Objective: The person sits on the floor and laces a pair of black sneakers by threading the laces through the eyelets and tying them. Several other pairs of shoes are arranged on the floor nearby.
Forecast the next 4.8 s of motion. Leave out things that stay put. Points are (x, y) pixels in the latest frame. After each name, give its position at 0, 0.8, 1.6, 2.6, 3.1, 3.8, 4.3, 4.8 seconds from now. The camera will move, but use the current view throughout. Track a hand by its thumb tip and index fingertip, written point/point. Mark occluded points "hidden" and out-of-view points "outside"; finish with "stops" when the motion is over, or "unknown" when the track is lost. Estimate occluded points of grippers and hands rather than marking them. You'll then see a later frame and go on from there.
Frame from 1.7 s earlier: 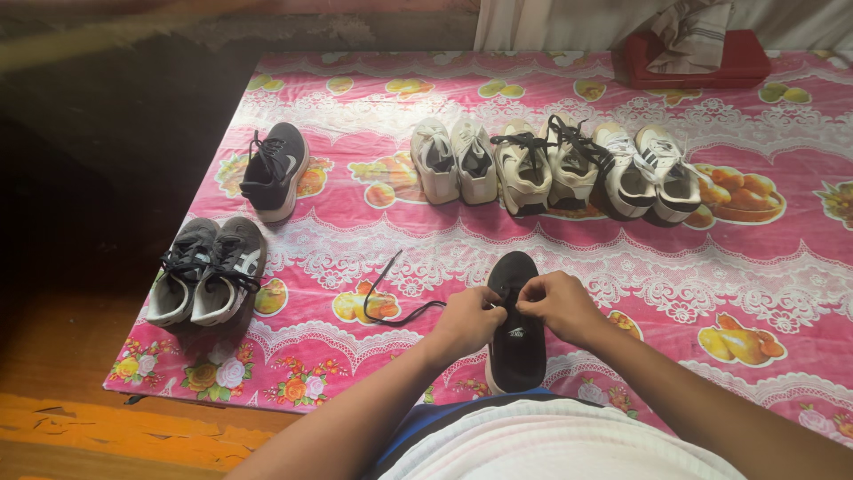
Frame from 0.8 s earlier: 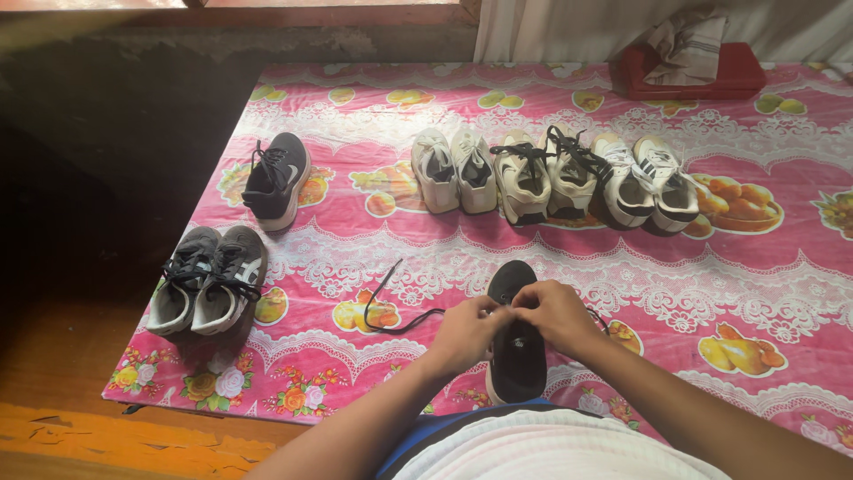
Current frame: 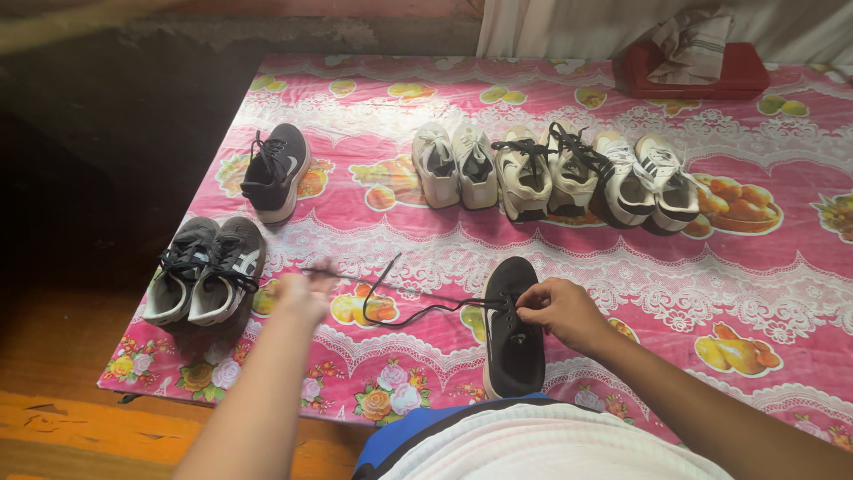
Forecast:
black sneaker with white sole: (513, 329) (510, 328) (513, 329) (513, 332) (521, 331) (529, 332) (532, 342) (535, 341)
black shoelace: (453, 303) (438, 319) (442, 318) (434, 317) (452, 305) (549, 312) (534, 319) (535, 323)
left hand: (306, 271)/(316, 265) (333, 294)/(332, 294) (401, 251)/(394, 249) (518, 303)/(515, 300) (528, 317)/(526, 304) (527, 308)/(508, 289) (511, 317)/(508, 314) (508, 318)/(499, 315)
right hand: (521, 315)/(520, 308) (520, 311)/(518, 302) (530, 316)/(530, 313) (539, 308)/(531, 307) (579, 310)/(576, 309) (697, 293)/(694, 279) (561, 325)/(564, 324) (581, 324)/(587, 345)

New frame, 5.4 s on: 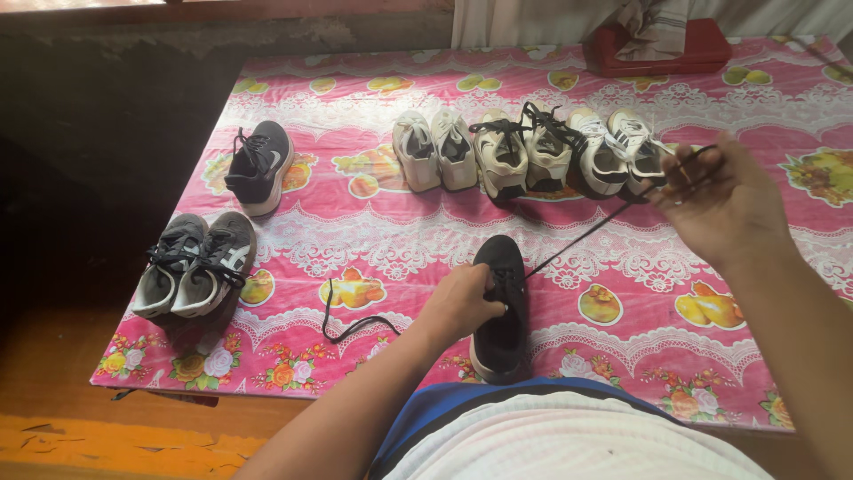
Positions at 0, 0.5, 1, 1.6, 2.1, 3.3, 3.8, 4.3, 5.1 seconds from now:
black shoelace: (536, 271) (528, 280) (514, 284) (493, 286) (490, 289) (436, 290) (418, 331) (417, 332) (431, 305)
left hand: (500, 309)/(485, 287) (480, 299)/(480, 286) (480, 296)/(482, 287) (480, 297)/(481, 286) (483, 297)/(481, 286) (283, 263)/(292, 261) (335, 319)/(326, 331) (320, 284)/(313, 279) (402, 197)/(415, 195)
right hand: (724, 136)/(719, 162) (749, 145)/(707, 154) (524, 269)/(520, 272) (506, 289)/(506, 284) (494, 288)/(498, 285) (498, 290)/(500, 279) (502, 289)/(504, 278) (500, 298)/(508, 276) (528, 284)/(519, 286)

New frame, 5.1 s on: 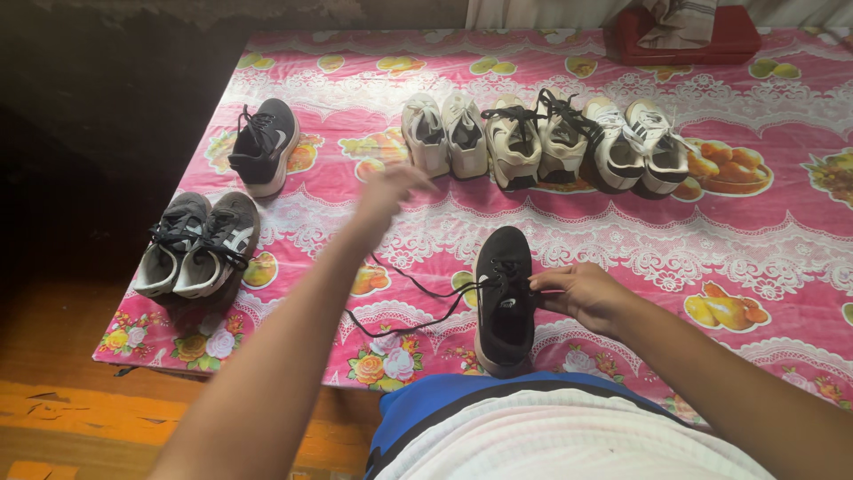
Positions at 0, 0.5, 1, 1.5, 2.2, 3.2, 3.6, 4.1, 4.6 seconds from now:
black shoelace: (437, 300) (429, 289) (434, 293) (529, 279) (505, 283) (531, 289) (507, 286) stops
left hand: (410, 188)/(423, 186) (510, 286)/(502, 277) (516, 289)/(510, 282) (506, 286)/(495, 267) (488, 290)/(479, 286) (498, 299)/(485, 283) (496, 296)/(493, 285) stops
right hand: (538, 281)/(527, 283) (538, 280)/(529, 284) (539, 284)/(528, 287) (668, 260)/(650, 252) (530, 294)/(533, 286) (574, 275)/(574, 285) (516, 287)/(517, 288) (518, 291)/(522, 289) (513, 292)/(513, 287)

